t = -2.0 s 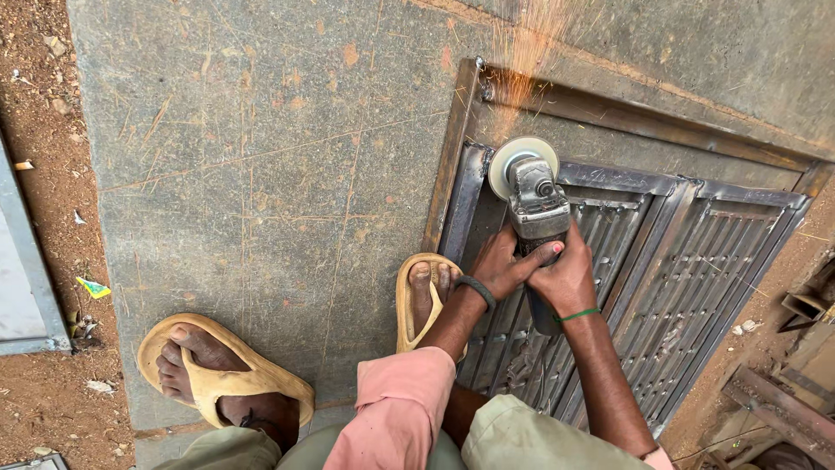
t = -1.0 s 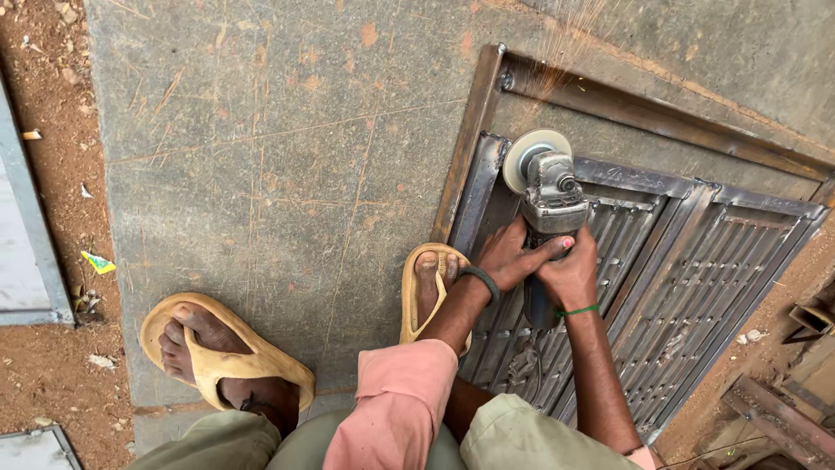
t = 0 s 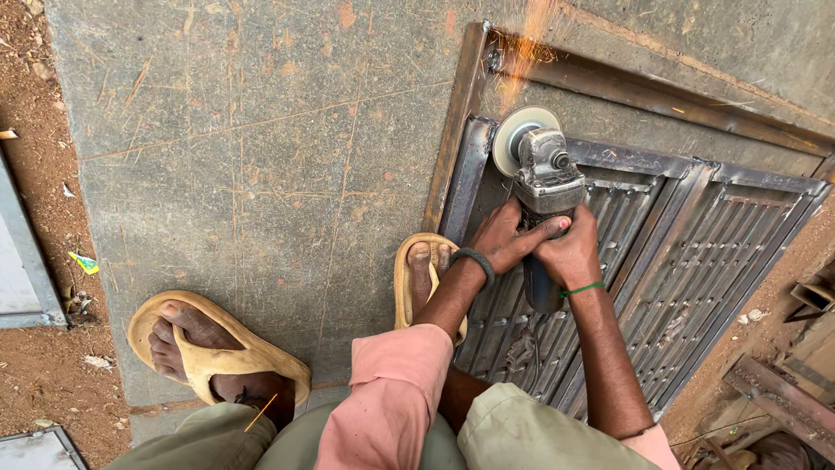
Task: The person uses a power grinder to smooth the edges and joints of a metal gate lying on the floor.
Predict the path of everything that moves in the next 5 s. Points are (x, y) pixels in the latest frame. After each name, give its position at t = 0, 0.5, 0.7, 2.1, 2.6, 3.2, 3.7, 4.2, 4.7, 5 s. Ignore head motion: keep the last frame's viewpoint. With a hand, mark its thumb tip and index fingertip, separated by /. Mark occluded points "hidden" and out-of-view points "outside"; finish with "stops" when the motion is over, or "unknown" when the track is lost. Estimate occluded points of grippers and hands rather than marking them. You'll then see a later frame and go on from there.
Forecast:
angle grinder: (549, 206) (551, 222) (550, 223) (554, 225) (549, 222) (546, 215) (546, 212) (547, 212) (546, 204) (542, 201)
left hand: (565, 226)/(539, 198) (569, 240)/(541, 217) (561, 240)/(543, 238) (569, 236)/(567, 227) (569, 230)/(567, 233) (561, 226)/(563, 242) (563, 214)/(562, 237) (566, 212)/(553, 215) (558, 210)/(565, 204) (554, 211)/(559, 194)
right hand: (528, 224)/(547, 200) (543, 250)/(550, 215) (538, 256)/(551, 217) (558, 249)/(558, 203) (549, 243)/(551, 197) (546, 240)/(550, 199) (551, 235)/(546, 189) (559, 235)/(553, 194) (550, 227)/(553, 186) (534, 226)/(547, 176)

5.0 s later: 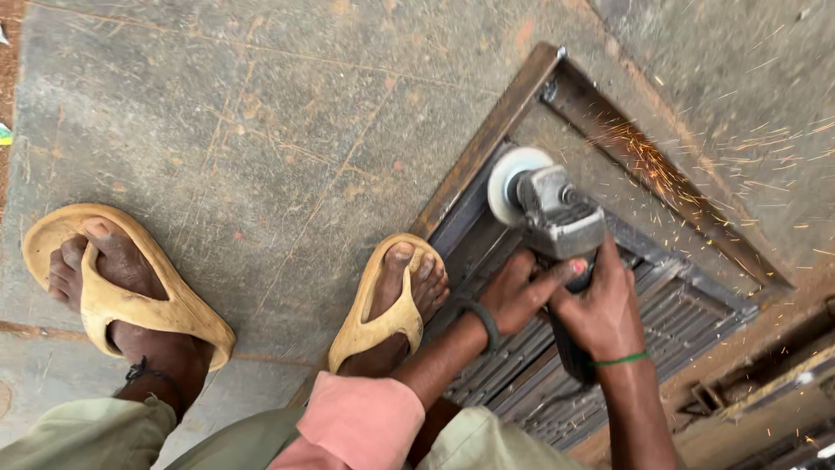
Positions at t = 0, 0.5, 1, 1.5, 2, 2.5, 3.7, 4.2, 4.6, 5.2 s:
angle grinder: (566, 247) (563, 254) (563, 258) (554, 258) (563, 253) (562, 255) (572, 251) (570, 257) (577, 254) (589, 306)
left hand: (582, 267)/(584, 242) (580, 271)/(575, 270) (593, 282)/(566, 282) (586, 281)/(566, 263) (591, 280)/(557, 276) (581, 280)/(576, 244) (586, 279)/(577, 243) (579, 284)/(576, 253) (588, 279)/(577, 243) (591, 333)/(577, 309)
right hand: (550, 272)/(580, 220) (557, 283)/(572, 230) (551, 286)/(565, 251) (542, 284)/(560, 244) (549, 279)/(565, 249) (535, 287)/(579, 254) (537, 264)/(590, 250) (537, 270)/(583, 259) (537, 263)/(591, 261) (551, 311)/(586, 302)

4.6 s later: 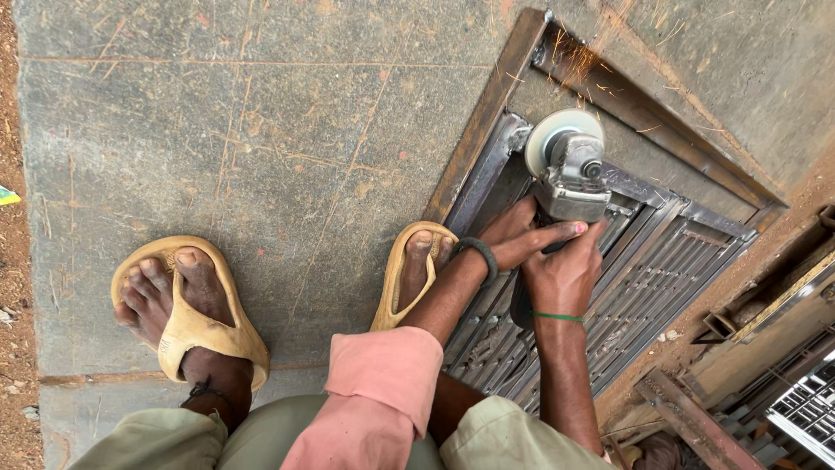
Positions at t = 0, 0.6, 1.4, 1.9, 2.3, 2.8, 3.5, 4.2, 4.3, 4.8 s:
angle grinder: (568, 210) (587, 259) (591, 251) (590, 243) (591, 239) (589, 239) (584, 244) (582, 241) (585, 240) (571, 238)
left hand: (581, 232)/(566, 200) (593, 284)/(577, 265) (612, 260)/(580, 274) (625, 238)/(569, 249) (625, 231)/(573, 240) (619, 233)/(573, 243) (613, 243)/(569, 236) (610, 242)/(568, 234) (609, 243)/(572, 236) (612, 232)/(552, 236)
right hand: (530, 225)/(582, 214) (551, 269)/(585, 256) (584, 277)/(590, 251) (593, 266)/(594, 244) (594, 263)/(595, 242) (594, 264)/(597, 246) (584, 267)/(589, 245) (579, 265)/(587, 240) (583, 265)/(585, 237) (571, 262)/(572, 248)

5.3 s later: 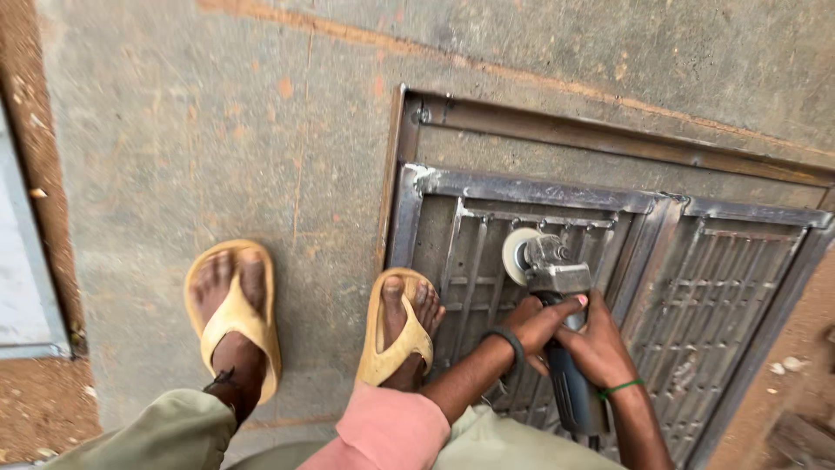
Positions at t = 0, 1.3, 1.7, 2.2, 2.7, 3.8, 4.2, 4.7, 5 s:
left hand: (581, 299)/(565, 318) (600, 310)/(575, 318) (595, 305)/(567, 320) (593, 304)/(570, 316) (587, 294)/(569, 299) (584, 296)/(550, 307) (586, 296)/(561, 306) (587, 297)/(555, 308) (586, 289)/(563, 306)
right hand: (556, 324)/(578, 300) (565, 329)/(575, 305) (563, 331)/(572, 313) (563, 324)/(571, 292) (555, 317)/(567, 288) (545, 310)/(561, 299) (551, 310)/(559, 301) stops

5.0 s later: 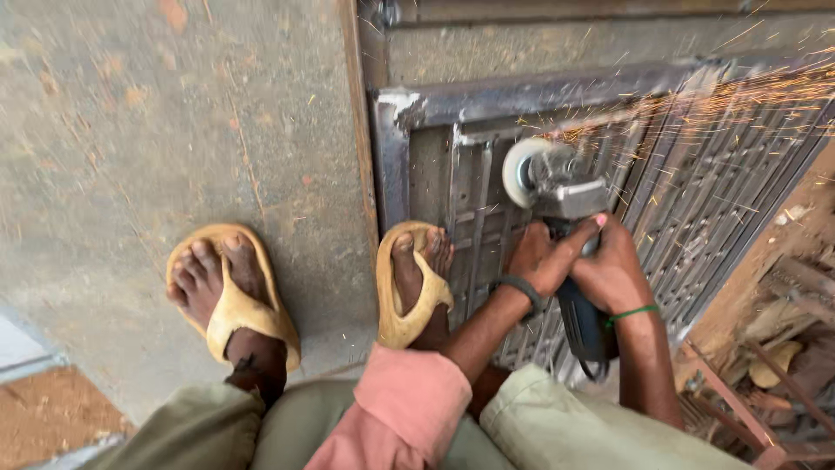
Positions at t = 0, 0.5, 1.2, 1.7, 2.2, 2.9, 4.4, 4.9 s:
angle grinder: (570, 223) (574, 221) (592, 223) (605, 223) (604, 216) (603, 215) (579, 215) (603, 221)
left hand: (601, 220)/(574, 236) (595, 220)/(575, 249) (619, 235)/(581, 250) (637, 215)/(603, 250) (634, 206)/(617, 236) (631, 206)/(616, 225) (599, 206)/(570, 233) (633, 222)/(598, 223)
right hand: (563, 244)/(576, 229) (562, 245)/(590, 226) (583, 250)/(606, 225) (604, 243)/(613, 213) (602, 238)/(624, 211) (605, 236)/(619, 204) (576, 237)/(588, 205) (594, 241)/(658, 176)

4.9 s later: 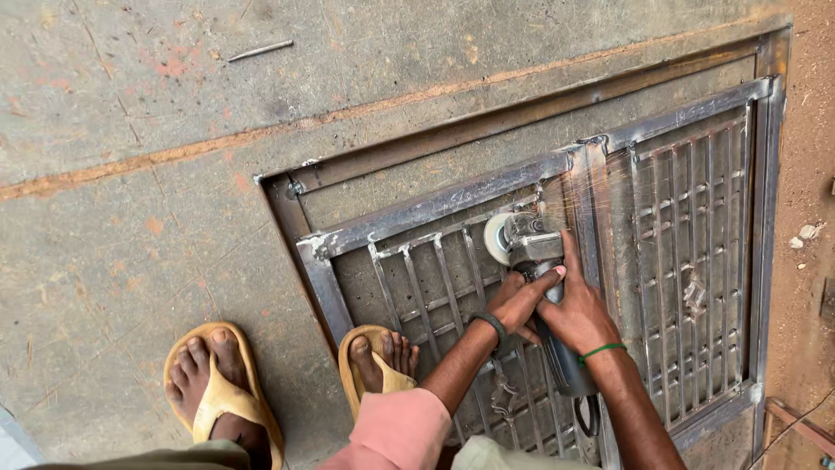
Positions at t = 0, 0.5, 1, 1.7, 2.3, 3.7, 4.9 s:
left hand: (558, 271)/(549, 276) (548, 265)/(553, 268) (552, 270)/(553, 275) (556, 267)/(550, 282) (554, 267)/(551, 281) (554, 281)/(529, 275) (549, 282)/(524, 282)
right hand: (534, 294)/(571, 227) (530, 293)/(559, 219) (532, 292)/(564, 227) (535, 290)/(561, 223) (534, 289)/(562, 221) (521, 292)/(565, 235) (509, 283)/(564, 239)

